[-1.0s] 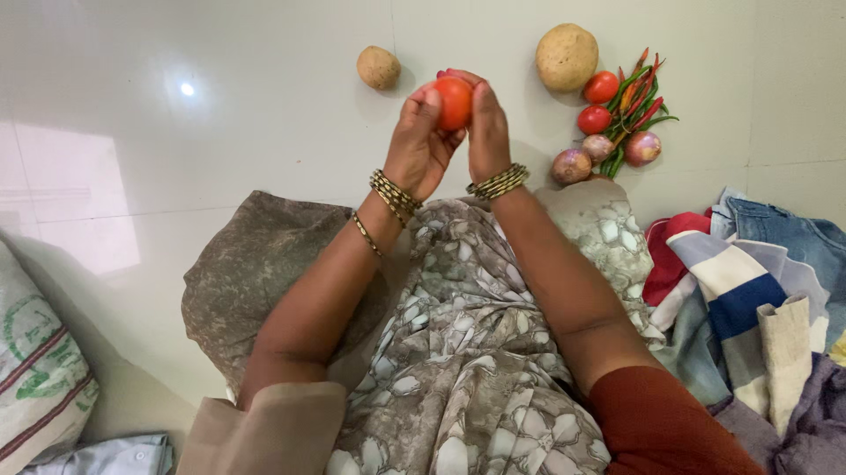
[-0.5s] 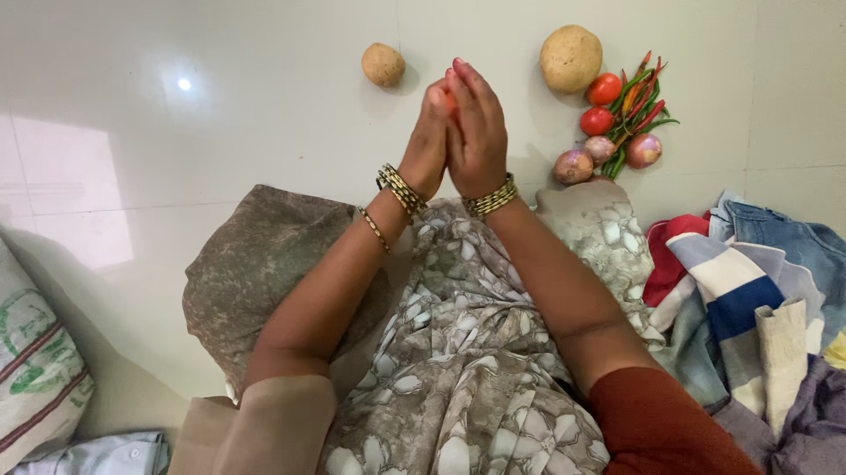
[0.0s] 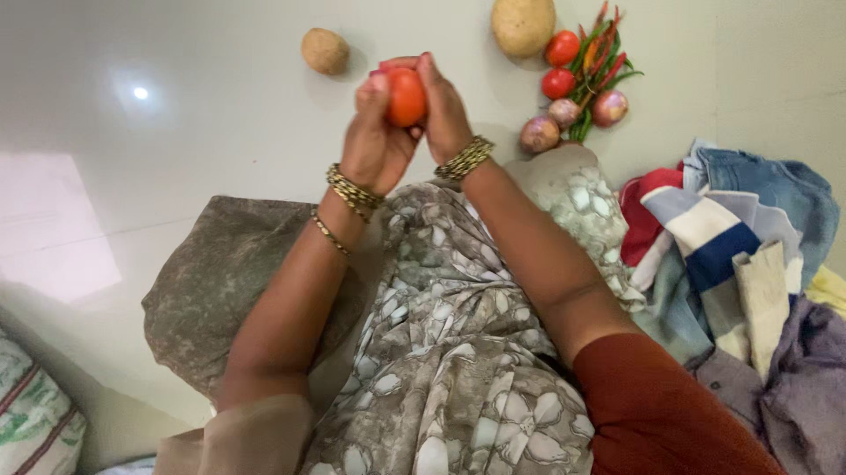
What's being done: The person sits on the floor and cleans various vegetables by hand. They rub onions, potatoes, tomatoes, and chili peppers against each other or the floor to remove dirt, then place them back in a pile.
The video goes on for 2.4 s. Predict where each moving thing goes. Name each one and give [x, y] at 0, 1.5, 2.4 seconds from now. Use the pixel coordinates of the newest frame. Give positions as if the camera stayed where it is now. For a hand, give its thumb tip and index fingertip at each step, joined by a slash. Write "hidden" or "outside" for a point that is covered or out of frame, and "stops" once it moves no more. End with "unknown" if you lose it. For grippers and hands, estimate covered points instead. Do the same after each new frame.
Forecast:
orange-red tomato: [403, 96] [379, 89] [410, 94]
left hand: [373, 78]/[390, 72] [351, 75]/[370, 67] [384, 84]/[391, 77]
right hand: [431, 57]/[386, 68] [390, 101]/[395, 60] [426, 60]/[389, 70]

